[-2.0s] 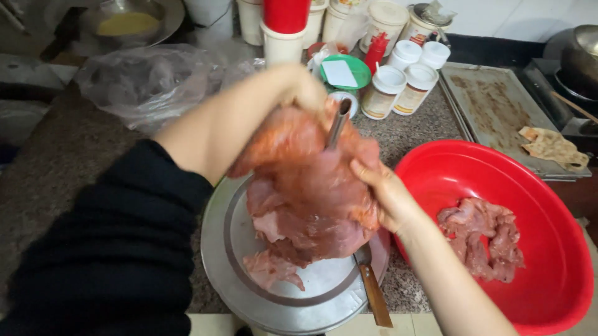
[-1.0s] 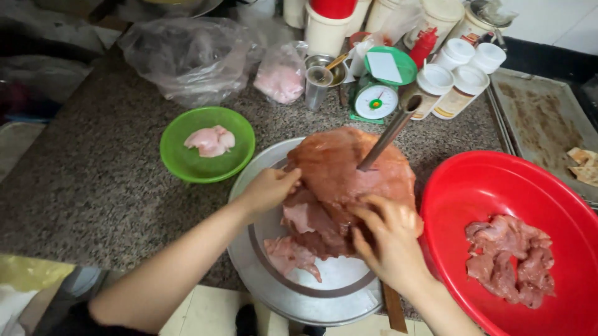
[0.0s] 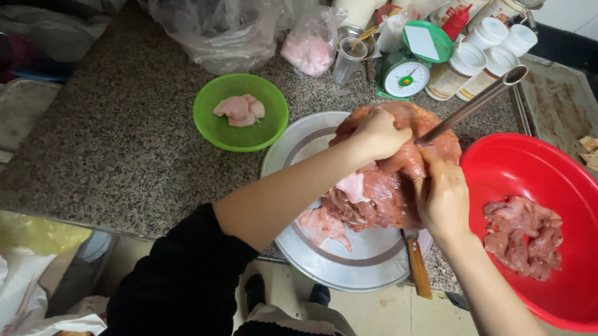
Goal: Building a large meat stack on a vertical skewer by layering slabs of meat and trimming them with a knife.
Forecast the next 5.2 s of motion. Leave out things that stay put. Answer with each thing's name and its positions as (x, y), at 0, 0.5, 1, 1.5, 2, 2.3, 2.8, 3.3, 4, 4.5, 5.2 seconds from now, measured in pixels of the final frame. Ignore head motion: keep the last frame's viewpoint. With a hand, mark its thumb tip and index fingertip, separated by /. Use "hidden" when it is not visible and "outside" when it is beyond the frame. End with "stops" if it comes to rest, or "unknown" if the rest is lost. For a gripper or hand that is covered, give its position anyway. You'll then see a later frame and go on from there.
orange-tinted marinated meat slab: (406, 145) (390, 157) (394, 143) (410, 154) (426, 165) (421, 164) (421, 164) (421, 164) (397, 170) (385, 169) (325, 161)
ragged dark pink meat slab: (523, 236) (523, 236) (523, 236) (523, 236) (523, 236) (512, 230) (505, 235) (521, 227) (587, 202) (587, 202) (513, 224)
left hand: (411, 134)/(385, 125) (345, 181)/(327, 169) (378, 181)/(392, 158) (397, 186)/(409, 161) (419, 189)/(433, 164) (399, 178)/(414, 154) (415, 217)/(424, 202) (387, 184)/(378, 172) (425, 127)/(420, 121) (424, 120)/(429, 114) (230, 247)/(230, 232)
right hand: (409, 166)/(419, 148) (367, 217)/(372, 198) (389, 182)/(395, 158) (439, 205)/(440, 186) (542, 276)/(539, 265) (555, 243)/(556, 245) (516, 214)/(511, 217) (523, 204)/(520, 196) (429, 139)/(421, 119) (438, 136)/(429, 115) (532, 221)/(533, 226)

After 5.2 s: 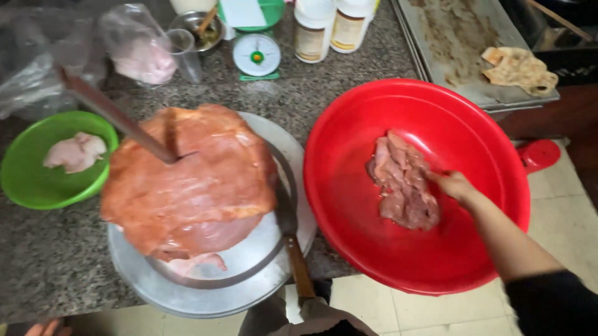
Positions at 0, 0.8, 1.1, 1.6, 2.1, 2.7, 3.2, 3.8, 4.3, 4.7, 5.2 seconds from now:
orange-tinted marinated meat slab: (192, 177) (201, 170) (205, 170) (208, 169) (206, 167) (95, 88) (243, 71) (343, 180) (350, 187) (349, 199) (349, 199)
ragged dark pink meat slab: (404, 182) (387, 179) (387, 179) (387, 179) (387, 179) (387, 179) (387, 179) (457, 183) (541, 163) outside (218, 168)
left hand: (62, 323)/(71, 300) (118, 184)/(120, 195) (125, 184)/(117, 204) (152, 165)/(144, 164) (104, 119)/(115, 123) (91, 59)/(102, 58) (319, 59)/(322, 69) (340, 157)/(337, 160) (374, 191)/(371, 183) (407, 150)/(395, 143) (97, 135)/(153, 90)
right hand: (423, 173)/(433, 174) (251, 148)/(251, 142) (235, 155)/(242, 158) (240, 155)/(253, 159) (295, 173)/(294, 173) (377, 157)/(377, 153) (436, 164)/(439, 168) (400, 162)/(411, 164) (443, 119)/(439, 117) (546, 17)/(515, 26) outside

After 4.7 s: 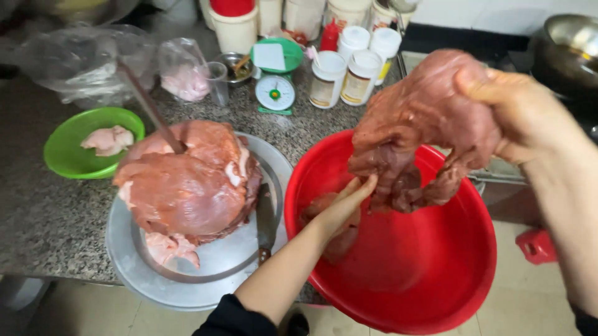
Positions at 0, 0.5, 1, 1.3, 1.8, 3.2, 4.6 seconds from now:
ragged dark pink meat slab: (425, 121) (190, 88) (33, 20) (46, 84) (69, 112) (32, 140) (34, 151)
left hand: (373, 176)/(371, 174) (141, 82)/(180, 75) outside (82, 27)/(107, 43) (145, 98)/(156, 112) (142, 182)/(130, 188) (59, 174)/(65, 179)
right hand: (461, 81)/(447, 87) outside/(317, 2) outside (214, 48)/(228, 52) (242, 112)/(250, 113) (173, 185)/(186, 195) (158, 215)/(159, 189)

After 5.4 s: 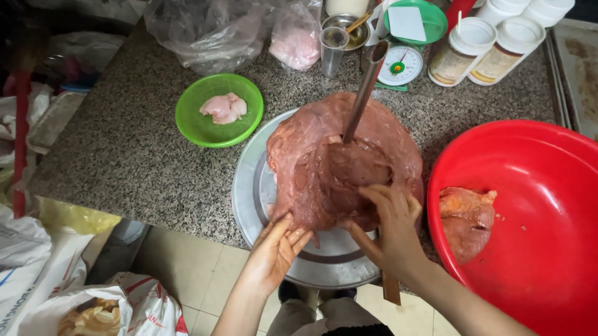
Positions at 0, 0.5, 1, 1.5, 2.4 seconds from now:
ragged dark pink meat slab: (341, 161) (340, 162) (339, 160) (356, 154) (364, 158)
left hand: (290, 218)/(286, 215) (305, 218)/(295, 208) (300, 229)/(297, 223) (370, 219)/(383, 192) (360, 191)/(367, 167)
right hand: (346, 225)/(361, 191) (350, 185)/(367, 188) (395, 171)/(401, 166) (425, 165)/(418, 162) (402, 215)/(408, 198)

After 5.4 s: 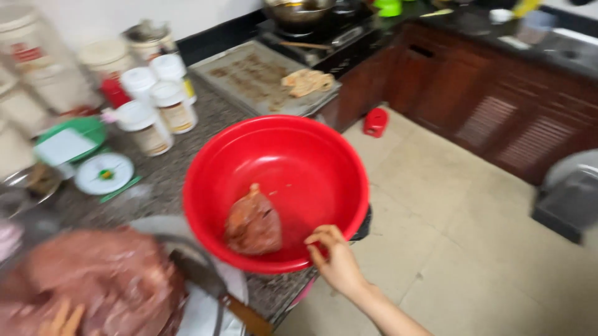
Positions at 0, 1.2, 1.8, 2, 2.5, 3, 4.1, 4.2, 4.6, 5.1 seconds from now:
right hand: (310, 245)/(305, 243) (251, 282)/(248, 280) (235, 289)/(235, 286) (195, 331)/(197, 330) outside outside outside outside outside outside

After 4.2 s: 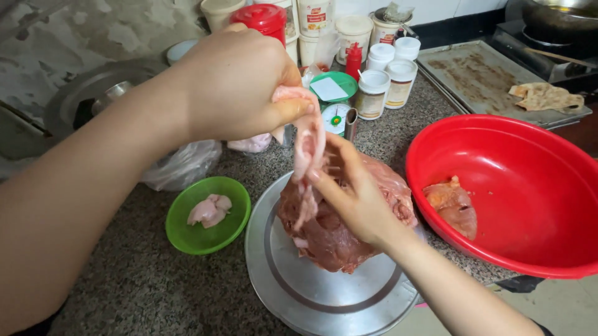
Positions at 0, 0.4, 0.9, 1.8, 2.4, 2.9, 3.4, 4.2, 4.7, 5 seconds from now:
thin pale pink sheet of fat: (307, 149) (320, 135) (352, 136) (340, 116) (359, 95) (361, 87) (365, 90) (375, 117) (368, 49) (360, 95)
left hand: (304, 99)/(265, 114) (313, 94)/(274, 106) (295, 92)/(278, 113) (267, 83)/(308, 79) (321, 98)/(310, 70) (333, 86)/(323, 66) (330, 89)/(321, 77) (343, 95)/(359, 136) (328, 58)/(340, 54) (323, 79)/(326, 78)
right hand: (313, 171)/(315, 133) (336, 142)/(329, 143) (375, 117)/(366, 119) (343, 74)/(336, 78) (365, 39)/(362, 51) (370, 37)/(377, 52) (378, 48)/(379, 53) (378, 71)/(377, 70) (384, 17)/outside (385, 81)/(381, 35)

